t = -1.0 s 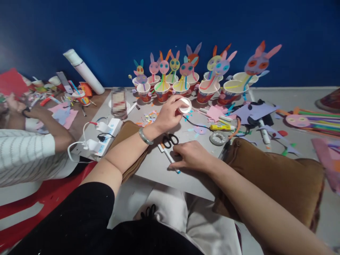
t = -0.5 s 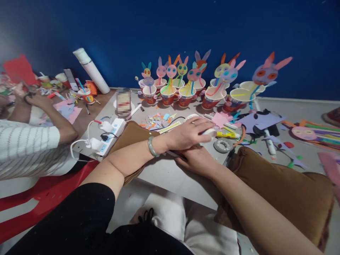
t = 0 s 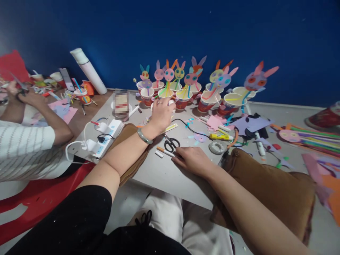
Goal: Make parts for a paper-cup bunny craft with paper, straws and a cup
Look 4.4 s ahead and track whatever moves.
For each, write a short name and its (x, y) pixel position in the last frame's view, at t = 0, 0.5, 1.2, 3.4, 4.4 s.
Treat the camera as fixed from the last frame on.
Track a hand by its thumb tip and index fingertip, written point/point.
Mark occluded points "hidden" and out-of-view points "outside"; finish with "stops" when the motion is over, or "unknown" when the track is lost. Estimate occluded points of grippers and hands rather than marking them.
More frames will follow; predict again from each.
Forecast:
red and white paper cup: (163, 107) (157, 111) (156, 114) (193, 119) (197, 136)
bunch of pale yellow straws: (171, 127) (171, 127) (173, 125) hidden (226, 128)
white marker with blue tip: (168, 154) (169, 153) (177, 157) stops
left hand: (170, 113)/(175, 110) (166, 117)/(170, 115) (168, 127)/(168, 125) (186, 124)/(189, 124) (203, 129)/(199, 132)
right hand: (175, 157)/(179, 158) (175, 158)/(178, 157) (177, 146)/(181, 150) unknown

